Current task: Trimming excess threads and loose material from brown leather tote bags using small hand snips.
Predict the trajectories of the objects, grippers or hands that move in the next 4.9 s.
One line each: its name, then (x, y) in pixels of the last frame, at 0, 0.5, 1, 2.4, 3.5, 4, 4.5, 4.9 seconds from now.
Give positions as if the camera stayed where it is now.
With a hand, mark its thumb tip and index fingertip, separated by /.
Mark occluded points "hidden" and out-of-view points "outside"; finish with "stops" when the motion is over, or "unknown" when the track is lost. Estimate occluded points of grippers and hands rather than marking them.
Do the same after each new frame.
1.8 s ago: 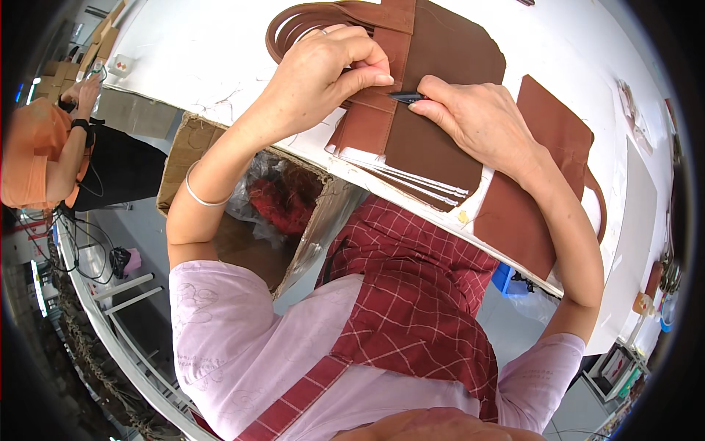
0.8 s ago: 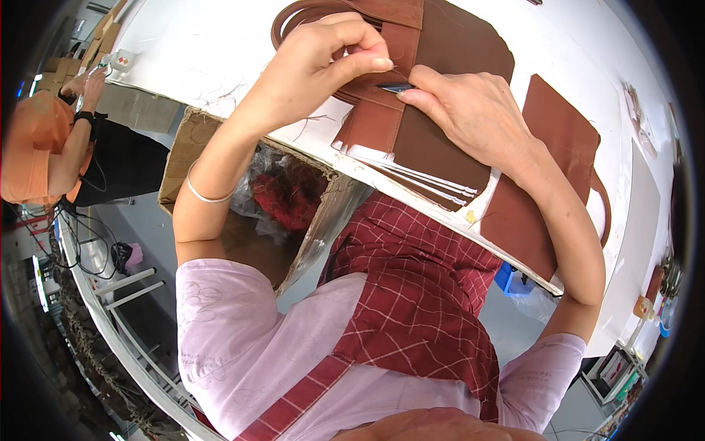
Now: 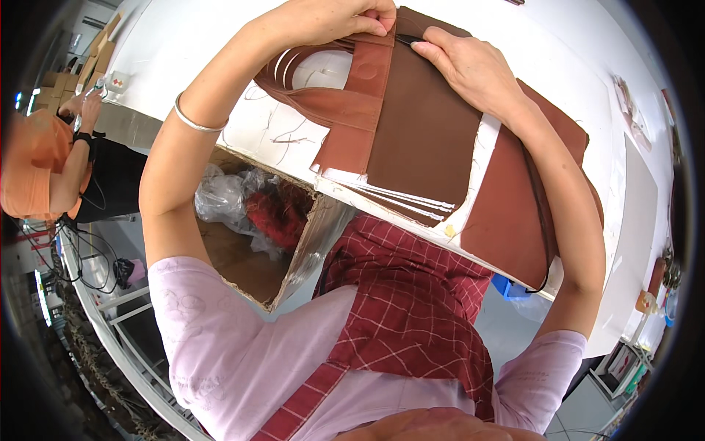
red-handled thread snips: (410, 40) (402, 36) (399, 36) hidden (523, 223) (527, 220) (533, 222) (520, 216)
left hand: (377, 33)/(378, 24) (387, 19)/(380, 14) (371, 23)/(361, 19) (140, 154)/(129, 164) (519, 198)/(513, 189) (524, 203)/(514, 197) (526, 184)/(514, 181) (508, 194)/(499, 188)
right hand: (416, 44)/(436, 55) (407, 42)/(432, 55) (404, 40)/(429, 53) (380, 166)/(379, 160) (521, 232)/(532, 239) (524, 228)/(535, 239) (529, 229)/(538, 240) (519, 225)/(532, 234)

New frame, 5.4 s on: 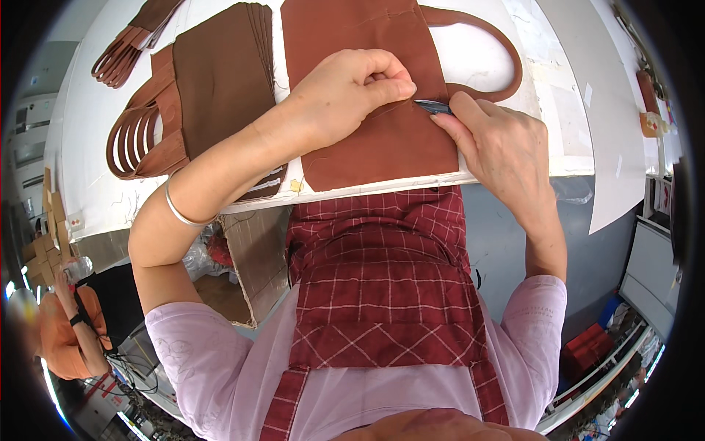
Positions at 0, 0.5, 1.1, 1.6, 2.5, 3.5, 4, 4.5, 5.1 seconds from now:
red-handled thread snips: (434, 106) (454, 24) (437, 13) (428, 12) (415, 14) (504, 3) (535, 9) outside outside
reddish-brown tote bag panel: (377, 116) (377, 116) (377, 116) (377, 116) (377, 116) (377, 116) (367, 28) (282, 89) hidden
left hand: (410, 83)/(402, 93) (407, 11)/(395, 14) outside/(400, 12) (376, 9)/(366, 15) (372, 3)/(374, 12) (329, 59)/(317, 71) (139, 265)/(132, 268) (177, 105)/(151, 54) (142, 99)/(137, 85)
right hand: (438, 118)/(469, 120) (457, 35)/(480, 38) (443, 22)/(458, 21) (434, 17)/(454, 21) (421, 16)/(442, 18) (484, 2)/(510, 15) (522, 18)/(535, 15) outside outside

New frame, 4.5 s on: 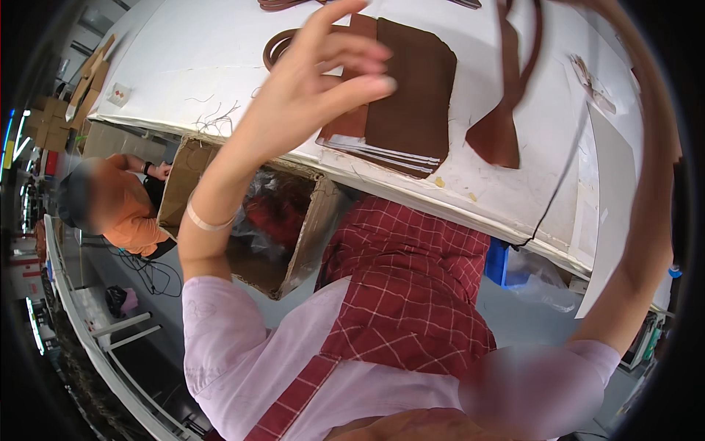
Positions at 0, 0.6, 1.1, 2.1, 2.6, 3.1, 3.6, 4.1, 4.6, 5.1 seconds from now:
red-handled thread snips: (572, 88) outside (452, 61) (368, 95) (367, 92) (352, 89) (350, 89) (415, 33) outside (368, 26)
left hand: (379, 62)/(370, 4) (284, 30)/(277, 15) (340, 87)/(322, 74) (355, 71)/(346, 74) (327, 76)/(320, 70) (325, 78)/(314, 72) (303, 86)/(287, 84) (181, 139)/(177, 134) (350, 26)/(349, 18) outside/(345, 2)
right hand: outside outside (433, 69)/(464, 78) (368, 105)/(397, 103) (368, 99)/(395, 99) (356, 98)/(383, 96) (355, 99)/(380, 97) (385, 38)/(400, 37) (372, 3)/(383, 19) (368, 33)/(386, 35)

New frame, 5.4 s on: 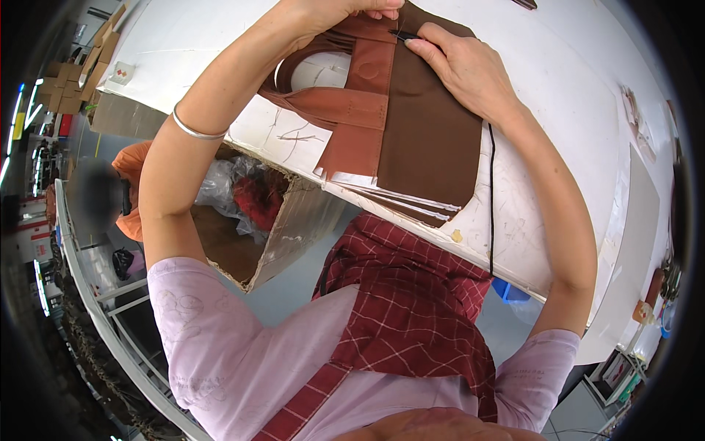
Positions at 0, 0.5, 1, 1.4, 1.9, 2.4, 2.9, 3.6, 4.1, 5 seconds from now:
red-handled thread snips: (408, 35) (398, 30) (386, 29) (432, 4) (414, 3) outside outside (421, 95) (394, 167) (372, 167)
two-tone brown tote bag panel: (412, 115) (412, 115) (412, 115) (412, 115) (412, 115) (412, 115) (412, 115) (403, 95) (401, 125) (385, 124)
left hand: (394, 2)/(385, 8) outside outside outside outside outside (190, 85)/(168, 94) (233, 159)/(225, 144) (288, 77)/(248, 43) (388, 32)/(402, 22)
right hand: (411, 43)/(427, 46) (403, 36)/(422, 43) (390, 35)/(409, 39) (437, 12)/(449, 33) (417, 13)/(427, 25) (413, 6)/(428, 20) (401, 6)/(416, 9) (435, 68)/(420, 62) (408, 133)/(405, 126) (393, 131)/(386, 119)

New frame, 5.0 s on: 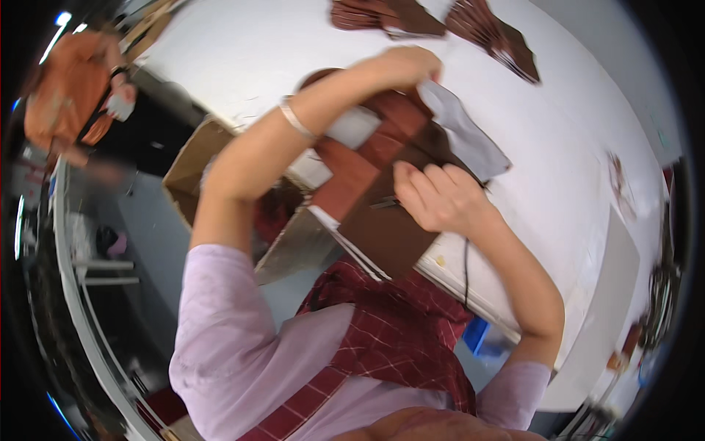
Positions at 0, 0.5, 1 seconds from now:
red-handled thread snips: (388, 203) (518, 108) (476, 114)
two-tone brown tote bag panel: (402, 171) (424, 171) (406, 185)
left hand: (417, 93)/(430, 86) (454, 104)/(450, 95) (453, 83)/(439, 75)
right hand: (410, 177)/(406, 167) (497, 94)/(494, 95) (456, 112)/(461, 125)

